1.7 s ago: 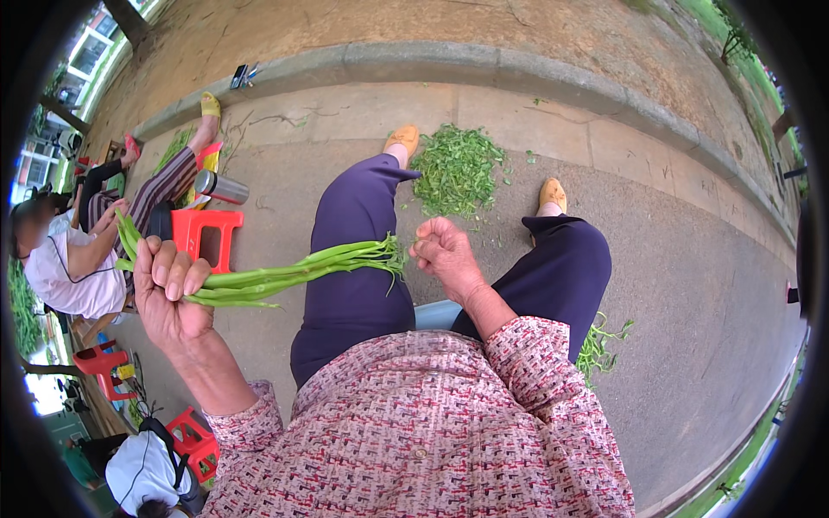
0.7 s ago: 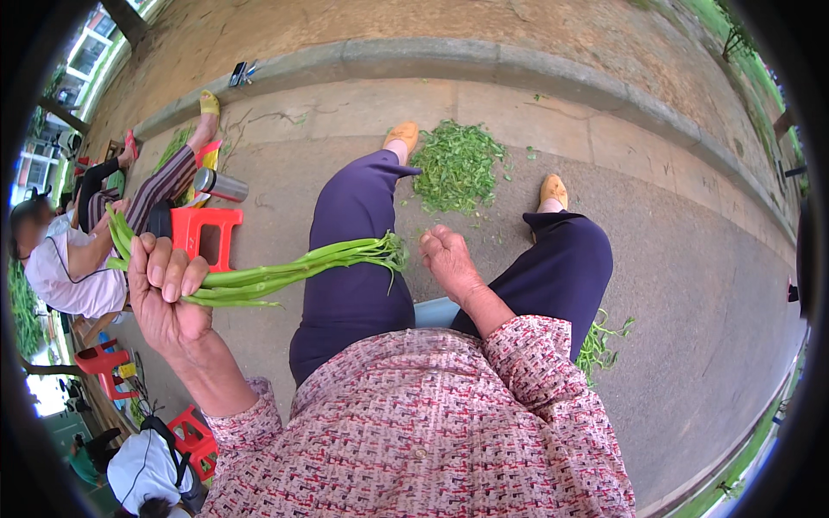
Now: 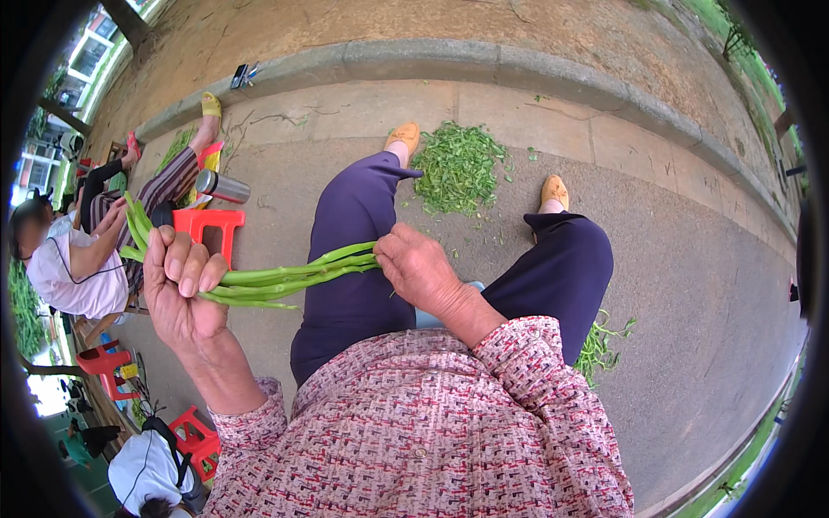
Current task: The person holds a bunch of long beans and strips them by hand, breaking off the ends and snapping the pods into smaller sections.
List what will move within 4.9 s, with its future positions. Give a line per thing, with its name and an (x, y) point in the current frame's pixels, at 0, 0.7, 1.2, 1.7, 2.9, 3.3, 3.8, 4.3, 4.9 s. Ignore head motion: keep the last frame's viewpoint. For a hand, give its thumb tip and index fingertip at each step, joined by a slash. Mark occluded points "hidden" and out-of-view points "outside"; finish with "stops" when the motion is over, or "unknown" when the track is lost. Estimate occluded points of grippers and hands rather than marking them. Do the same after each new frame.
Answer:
bunch of long green stalks: (256, 282) (253, 268) (287, 250) (319, 243) (370, 226) (381, 223) (385, 221) (387, 222) (521, 142)
left hand: (152, 233)/(164, 240) (133, 233)/(145, 237) (171, 192)/(185, 197) (236, 153)/(253, 150) (334, 125)/(348, 130) (350, 126)/(363, 133) (357, 128)/(370, 130) (359, 129)/(372, 132) (513, 98)/(518, 110)
right hand: (385, 257)/(383, 251) (452, 244)/(454, 245) (431, 168)/(463, 129) (624, 267)/(623, 260) (558, 341)/(559, 334) (564, 306)/(571, 309) (570, 312)/(574, 313) (587, 322)/(591, 316) (601, 255)/(614, 243)

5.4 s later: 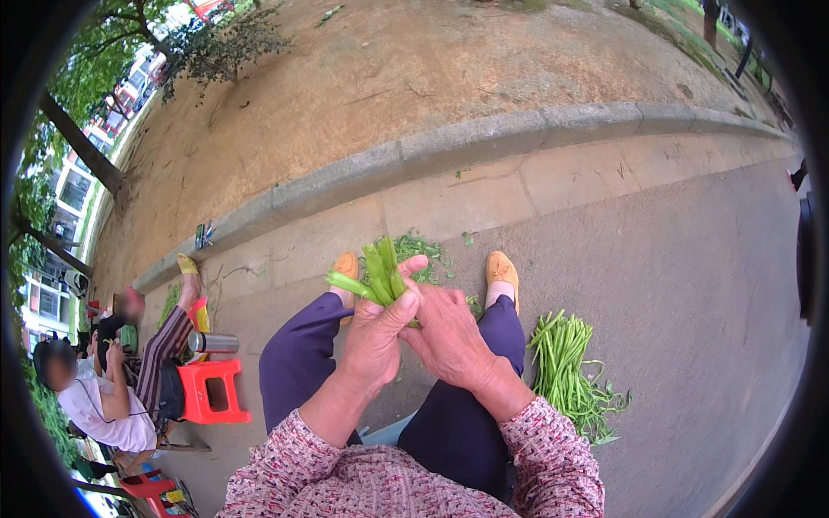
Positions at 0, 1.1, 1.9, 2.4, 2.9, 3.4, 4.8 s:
bunch of long green stalks: (395, 295) (627, 370) hidden hidden hidden hidden hidden
bunch of long green stalks: hidden hidden hidden hidden hidden (575, 383) (600, 403)
left hand: (408, 292)/(415, 297) (344, 359)/(345, 348) (359, 372)/(360, 365) (354, 374)/(355, 367) (354, 376)/(356, 367) (356, 377)/(358, 369) (418, 409)/(427, 387)
right hand: (406, 333)/(402, 286) (622, 360)/(626, 361) (553, 373)/(568, 368) (537, 374)/(562, 366) (555, 374)/(566, 370) (563, 378)/(567, 370) (590, 417)/(584, 408)

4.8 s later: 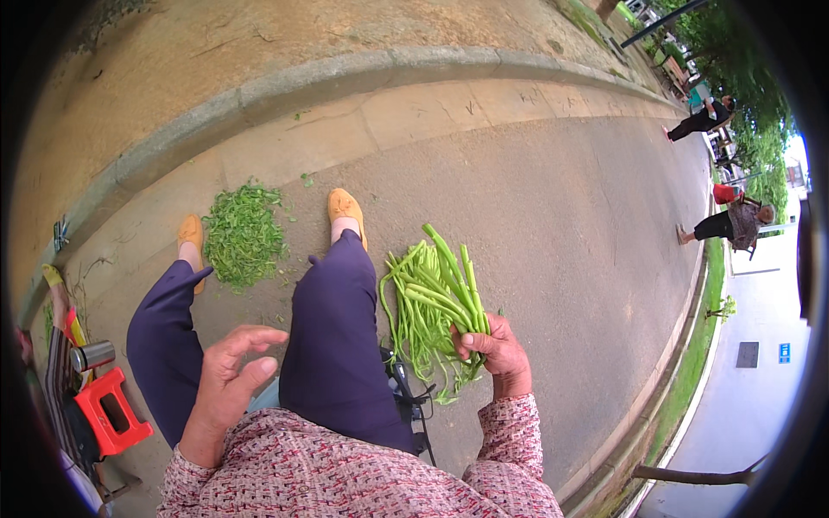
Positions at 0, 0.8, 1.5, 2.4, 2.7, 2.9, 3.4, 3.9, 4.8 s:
bunch of long green stalks: (471, 324) (144, 366) (195, 382) (203, 415) (207, 415) (209, 416) (204, 421) (199, 426) (205, 405)
left hand: (278, 365)/(282, 338) (109, 342)/(110, 328) (211, 380)/(186, 346) (188, 387)/(175, 371) (183, 384)/(172, 368) (184, 382)/(173, 367) (186, 394)/(171, 378) (187, 402)/(179, 391) (202, 399)/(195, 379)
right hand: (465, 339)/(456, 332) (196, 386)/(147, 329) (190, 368)/(187, 355) (193, 371)/(187, 370) (193, 387)/(189, 385) (195, 398)/(188, 388) (197, 404)/(191, 393) (214, 329)/(214, 323) (195, 381)/(194, 376)

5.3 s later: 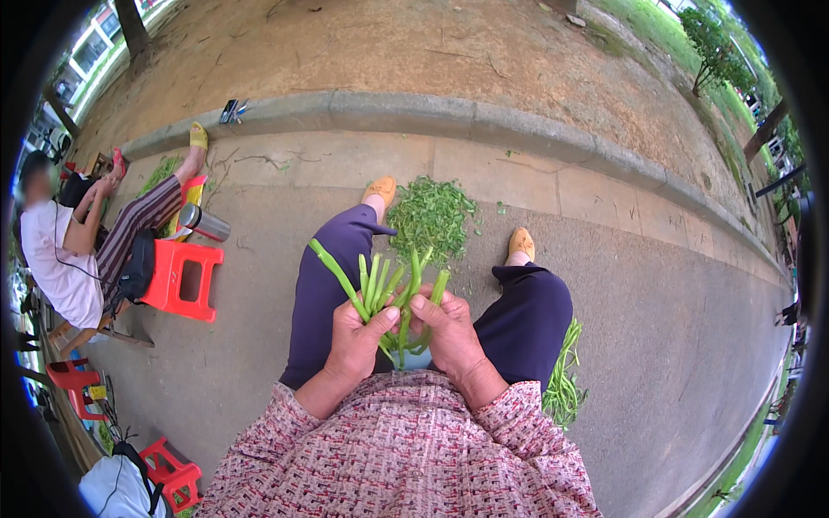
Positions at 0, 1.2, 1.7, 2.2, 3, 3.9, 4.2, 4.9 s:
bunch of long green stalks: (399, 326) (404, 328) (404, 328) (413, 321) (423, 314) (415, 308) (412, 301) (411, 301)
left hand: (398, 312)/(395, 303) (400, 318)/(393, 307) (405, 321)/(401, 312) (393, 303)/(390, 300) (411, 325)/(398, 307) (426, 314)/(404, 271) (421, 312)/(395, 267) (417, 307)/(402, 272)
right hand: (414, 300)/(404, 294) (416, 295)/(414, 291) (416, 296)/(411, 294) (465, 280)/(461, 283) (421, 295)/(425, 292) (420, 296)/(417, 290) (413, 298)/(415, 283) (406, 303)/(412, 279)

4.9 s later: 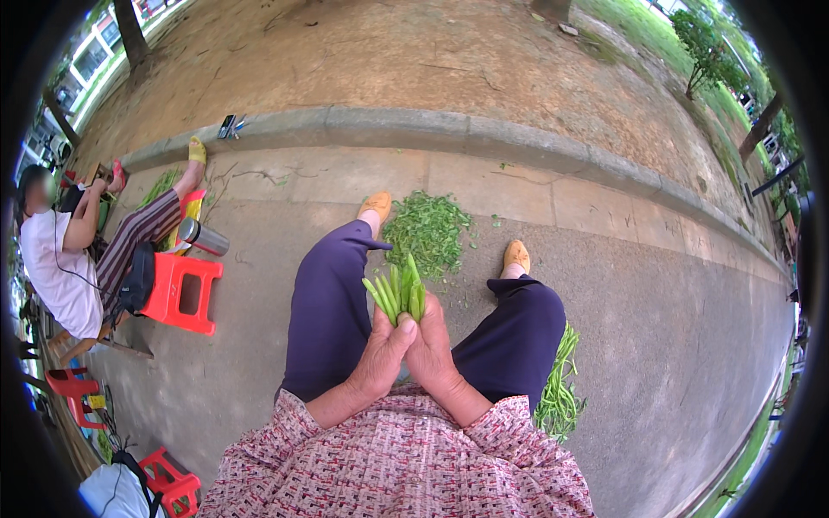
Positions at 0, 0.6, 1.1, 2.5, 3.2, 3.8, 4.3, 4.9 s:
bunch of long green stalks: (404, 315) (407, 321) (402, 327) (399, 342) (389, 361) (292, 305) (275, 306) (269, 311)
left hand: (410, 321)/(395, 287) (415, 332)/(404, 294) (422, 341)/(404, 297) (407, 357)/(417, 342) (413, 322)/(405, 295) (214, 263)/(219, 259) (179, 282)/(186, 282) (175, 293)/(182, 290)
right hand: (399, 317)/(406, 293) (417, 305)/(405, 292) (404, 323)/(406, 295) (450, 226)/(404, 217) (345, 305)/(354, 275) (476, 268)/(461, 264) (450, 305)/(442, 303) (387, 277)/(385, 269)

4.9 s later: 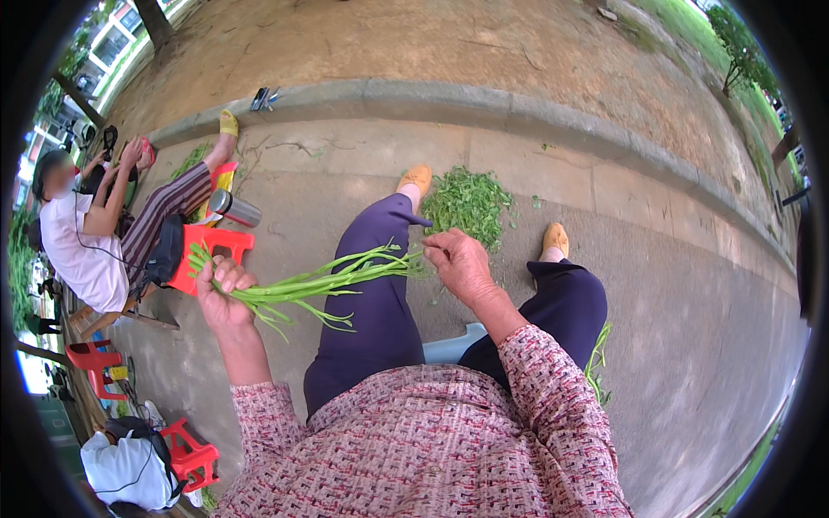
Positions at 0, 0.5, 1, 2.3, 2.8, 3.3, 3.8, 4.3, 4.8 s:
bunch of long green stalks: (304, 285) (299, 291) (282, 290) (254, 275) (253, 276) (250, 277) (259, 276) (256, 282) (255, 295)
left hand: (204, 266)/(212, 262) (214, 261)/(222, 257) (208, 260)/(212, 267) (172, 265)/(176, 272) (171, 270)/(175, 277) (156, 291)/(162, 299) (154, 296)/(160, 304) (159, 300)/(165, 308) (165, 297)/(172, 306)
right hand: (430, 254)/(428, 245) (416, 247)/(417, 247) (471, 224)/(471, 231) (485, 289)/(485, 276) (480, 296)/(481, 280) (474, 287)/(478, 292) (443, 289)/(444, 282) (413, 287)/(416, 284) (441, 283)/(438, 287)

